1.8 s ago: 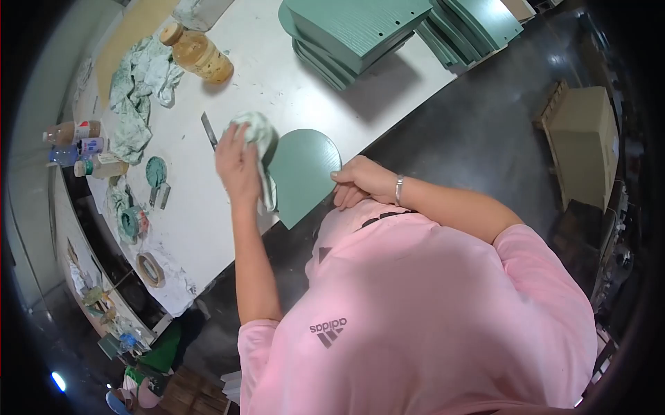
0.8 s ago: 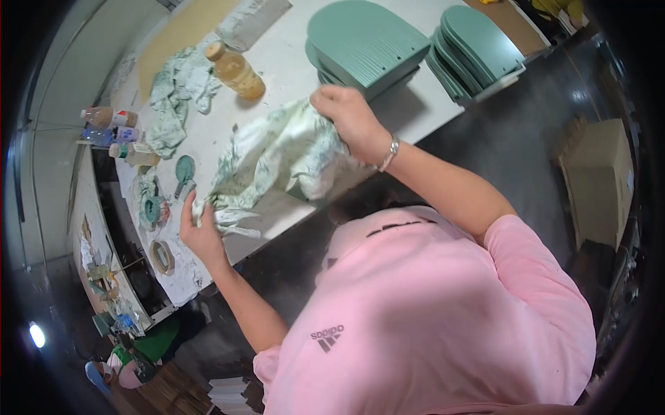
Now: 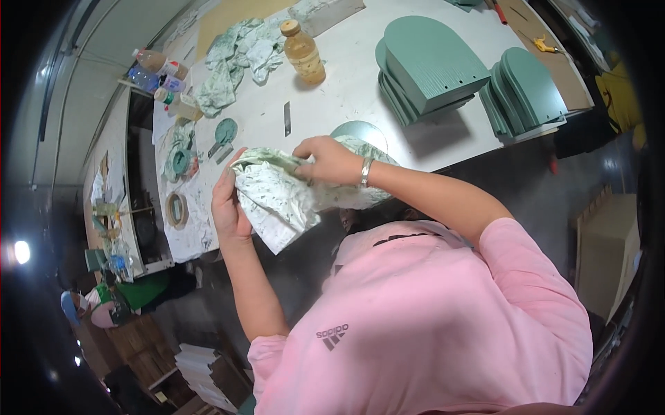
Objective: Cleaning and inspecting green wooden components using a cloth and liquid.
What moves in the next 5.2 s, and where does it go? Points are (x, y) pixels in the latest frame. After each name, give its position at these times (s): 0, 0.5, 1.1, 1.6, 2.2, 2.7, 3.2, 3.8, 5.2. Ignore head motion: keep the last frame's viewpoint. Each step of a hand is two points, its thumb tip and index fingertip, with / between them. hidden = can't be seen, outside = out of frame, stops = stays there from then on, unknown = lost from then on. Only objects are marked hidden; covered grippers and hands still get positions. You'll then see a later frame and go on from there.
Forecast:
green-stained white rag: (286, 189) (315, 137) (339, 112) (330, 153) (343, 109) (322, 112) (278, 125) (315, 144) (233, 53)
left hand: (232, 169)/(244, 152) (260, 158)/(264, 140) (338, 142)/(345, 146) (301, 137)/(300, 129) (291, 182)/(290, 172) (276, 118)/(276, 99) (283, 129)/(282, 115) (327, 153)/(317, 124) (229, 51)/(235, 44)
right hand: (298, 174)/(292, 161) (332, 96)/(325, 91) (356, 84)/(338, 64) (333, 134)/(285, 111) (330, 54)/(317, 57) (331, 57)/(315, 55) (318, 146)/(312, 131) (315, 164)/(312, 134) (371, 168)/(365, 143)

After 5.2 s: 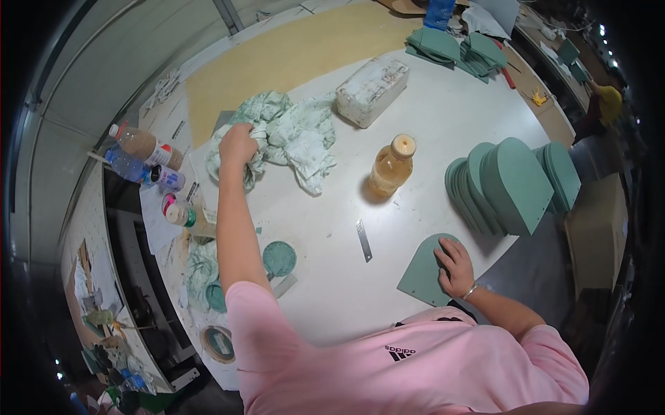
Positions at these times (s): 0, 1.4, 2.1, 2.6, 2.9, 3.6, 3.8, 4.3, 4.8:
green-stained white rag: (253, 143) (242, 164) (284, 172) (305, 197) (320, 201) (262, 221) (326, 282) (451, 270) (445, 331)
pile of green-stained rags: (291, 135) (299, 148) (307, 151) (295, 158) stops
left hand: (250, 141)/(252, 129) (218, 163)/(224, 139) (266, 177)/(267, 137) (296, 207)/(308, 174) (318, 202)/(330, 190) (200, 224)/(192, 193) (287, 285)/(278, 252) (432, 307)/(448, 293) (421, 371)/(422, 319)
right hand: (444, 272)/(439, 251) (444, 272)/(438, 251) (442, 270)/(436, 250) (444, 269)/(439, 251) (442, 268)/(437, 251) (439, 266)/(436, 251) (438, 267)/(442, 234) (465, 244)/(442, 256) (452, 334)/(440, 315)

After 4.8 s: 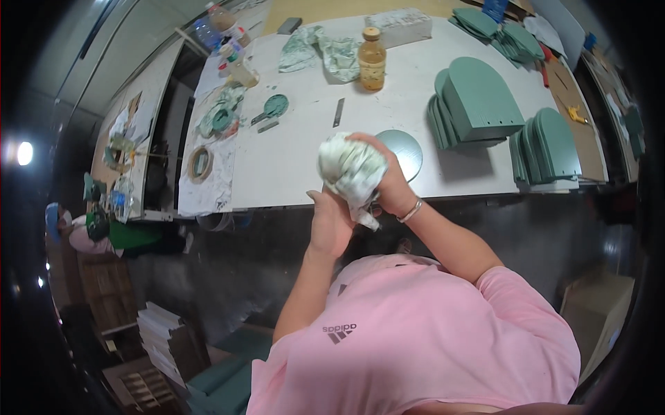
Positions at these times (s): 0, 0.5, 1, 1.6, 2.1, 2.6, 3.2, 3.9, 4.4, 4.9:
green-stained white rag: (351, 171) (268, 203) (134, 217) (158, 206) hidden hidden hidden hidden hidden hidden
clean white cloth: hidden hidden hidden hidden hidden hidden hidden (371, 177) (366, 185) (369, 290)
left hand: (306, 185)/(343, 163) (268, 208)/(264, 192) (139, 220)/(125, 222) (167, 204)/(150, 208) (270, 239)/(266, 237) (281, 256)/(280, 252) (347, 249)/(346, 247) (363, 187)/(359, 182) (350, 192)/(348, 192) (359, 304)/(361, 300)
right hand: (353, 171)/(348, 142) (305, 238)/(287, 195) (291, 181)/(285, 165) (298, 184)/(292, 164) (296, 187)/(290, 166) (271, 188)/(268, 175) (371, 301)/(372, 297) (366, 305)/(371, 303) (366, 304)/(370, 302) (380, 287)/(374, 287)

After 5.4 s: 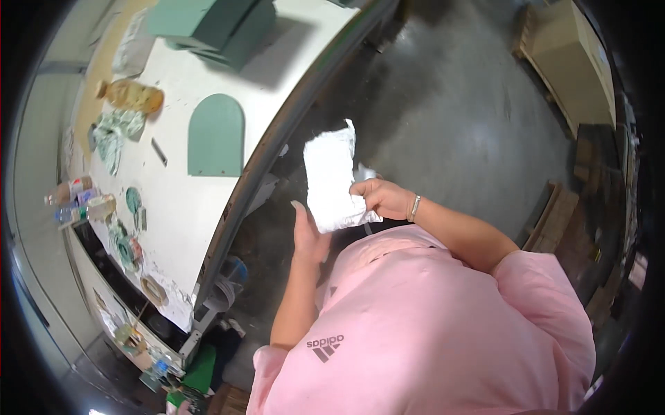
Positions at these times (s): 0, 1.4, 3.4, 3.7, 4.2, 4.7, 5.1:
green arched wooden panel: (216, 137) (216, 137) (241, 143) (226, 140) stops
clean white cloth: (335, 182) (212, 174) (190, 126) (187, 154) (184, 183) (182, 177) (185, 173)
bottle of amber liquid: (132, 96) (132, 96) (132, 96) (132, 96) (128, 93) (146, 131) (148, 114)
left hand: (298, 198)/(326, 188) (180, 205)/(180, 192) (219, 124)/(216, 106) (171, 151)/(179, 138) (169, 192)/(175, 179) (163, 185)/(166, 171) (163, 183)/(170, 165)
right hand: (364, 208)/(351, 203) (217, 116)/(213, 112) (246, 138)/(237, 104) (229, 131)/(217, 101) (137, 109)/(137, 78) (161, 130)/(143, 128) (163, 115)/(150, 113)

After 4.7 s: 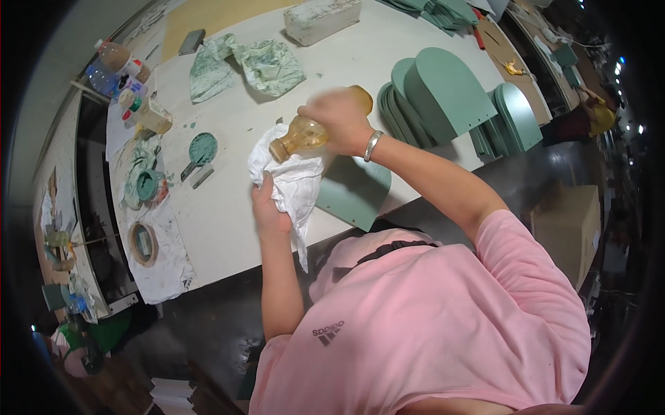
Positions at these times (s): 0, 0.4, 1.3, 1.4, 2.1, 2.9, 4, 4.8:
green arched wooden panel: (353, 190) (353, 190) (365, 197) (363, 211) (358, 194) (372, 209) (404, 164) (551, 141)
clean white cloth: (291, 182) (294, 180) (336, 175) (345, 175) (327, 172) (330, 168) (406, 174) (323, 216)
bottle of amber liquid: (320, 124) (333, 113) (323, 83) stops
left hand: (268, 173)/(273, 160) (268, 171)/(281, 158) (358, 192)/(368, 165) (363, 190)/(376, 165) (341, 187)/(359, 161) (345, 181)/(348, 159) (429, 217)/(415, 163) (293, 175)/(300, 170)
right hand: (316, 130)/(305, 113) (329, 121)/(322, 108) (387, 211)/(381, 207) (387, 214)/(381, 212) (388, 214)/(380, 213) (382, 235)/(376, 220) (393, 179)/(369, 174) (539, 123)/(518, 116)

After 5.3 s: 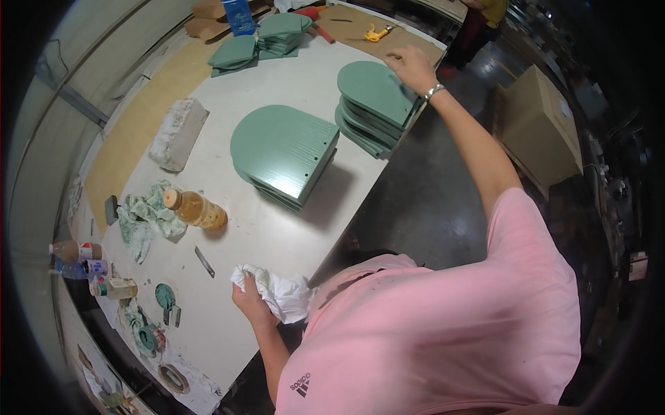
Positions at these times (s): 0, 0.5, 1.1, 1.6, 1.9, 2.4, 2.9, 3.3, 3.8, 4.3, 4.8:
clean white cloth: (279, 293) (284, 291) (275, 292) (226, 266) (234, 288) (250, 287) (233, 294) (229, 289) (221, 278) (228, 300) (231, 297)
green arched wooden panel: (284, 147) (284, 147) (309, 91) (282, 235) (274, 296) (284, 302) (266, 288) (261, 286) (249, 282) (251, 294) (271, 288)
left hand: (249, 273)/(250, 267) (259, 272)/(260, 264) (245, 275)/(248, 265) (274, 274)/(249, 240) (223, 266)/(217, 262) (246, 264)/(228, 255) (222, 283)/(209, 272) (193, 291)/(190, 288) (261, 266)/(242, 244) (210, 276)/(208, 271) (197, 264)/(203, 265)
right hand: (383, 65)/(388, 65) (305, 116)/(317, 119) (311, 83)/(329, 73) (250, 269)/(239, 255) (280, 287)/(279, 273) (268, 279)/(269, 268) (268, 279)/(272, 269) (264, 272)/(270, 268) (241, 291)/(243, 309) (243, 284)/(244, 303) (284, 282)/(265, 271)

